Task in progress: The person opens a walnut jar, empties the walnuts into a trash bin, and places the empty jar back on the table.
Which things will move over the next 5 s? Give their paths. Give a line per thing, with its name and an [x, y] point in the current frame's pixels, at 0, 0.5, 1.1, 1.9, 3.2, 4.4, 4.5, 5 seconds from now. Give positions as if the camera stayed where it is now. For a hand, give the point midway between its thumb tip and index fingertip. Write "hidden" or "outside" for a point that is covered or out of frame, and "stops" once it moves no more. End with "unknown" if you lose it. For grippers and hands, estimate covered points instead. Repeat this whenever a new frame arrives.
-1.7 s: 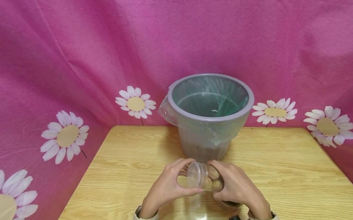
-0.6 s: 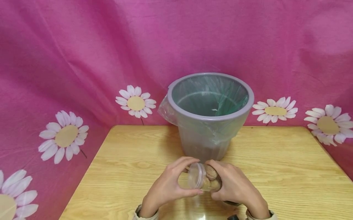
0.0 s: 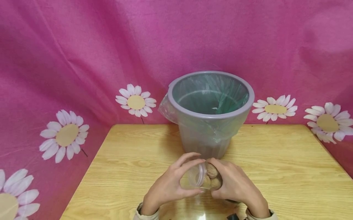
clear plastic jar: [210, 175] [211, 175] [214, 173] [215, 171] stops
clear round jar lid: [196, 174] [195, 175] [194, 173] [194, 171] [187, 172] [173, 176] [171, 177] [167, 184]
walnuts: [212, 177] [214, 176] [215, 174] [217, 173] stops
left hand: [205, 174] [204, 172] [202, 170] [203, 168] [196, 169] [181, 173] [179, 175] [176, 181]
right hand: [209, 177] [211, 174] [213, 171] [215, 170] stops

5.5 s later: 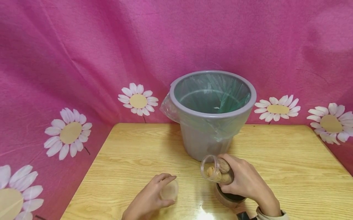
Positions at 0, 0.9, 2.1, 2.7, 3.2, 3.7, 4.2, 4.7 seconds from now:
clear round jar lid: [169, 189] [165, 194] [167, 197] stops
left hand: [177, 186] [175, 191] [176, 194] [176, 195] [177, 195] [177, 196] [176, 189] [170, 165]

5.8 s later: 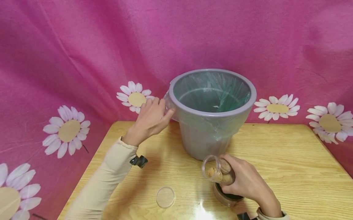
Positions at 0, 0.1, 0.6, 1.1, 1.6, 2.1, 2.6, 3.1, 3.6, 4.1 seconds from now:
clear plastic jar: [218, 170] [218, 170] [221, 170] [221, 169] [229, 158] [241, 140] [245, 130] [250, 111] [252, 99] hidden
walnuts: [221, 172] [221, 172] [223, 171] [224, 171] [232, 160] [244, 143] [248, 133] [253, 114] [254, 102] hidden
left hand: [169, 111] [171, 108] [177, 101] stops
right hand: [219, 170] [220, 170] [222, 170] [223, 169] [231, 158] [241, 142] [246, 132] [252, 116] [253, 105] unknown

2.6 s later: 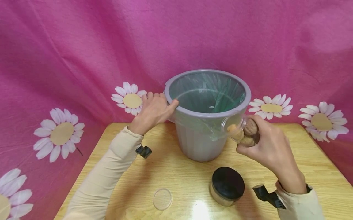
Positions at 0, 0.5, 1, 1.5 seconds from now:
clear plastic jar: [240, 130] [245, 111] [247, 99] hidden
walnuts: [243, 133] [248, 114] [249, 102] hidden
right hand: [241, 132] [247, 116] [248, 106] unknown

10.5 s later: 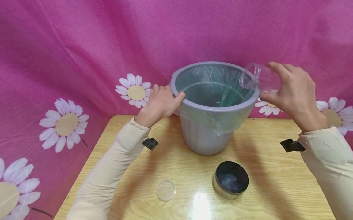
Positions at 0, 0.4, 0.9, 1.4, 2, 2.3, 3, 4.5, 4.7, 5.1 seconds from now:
clear plastic jar: [261, 78] [264, 80] [271, 89] [270, 101] [244, 130] [223, 146] [193, 172] [180, 179] stops
right hand: [262, 80] [266, 83] [267, 92] [260, 106] [235, 131] [216, 145] [190, 170] [177, 177] stops

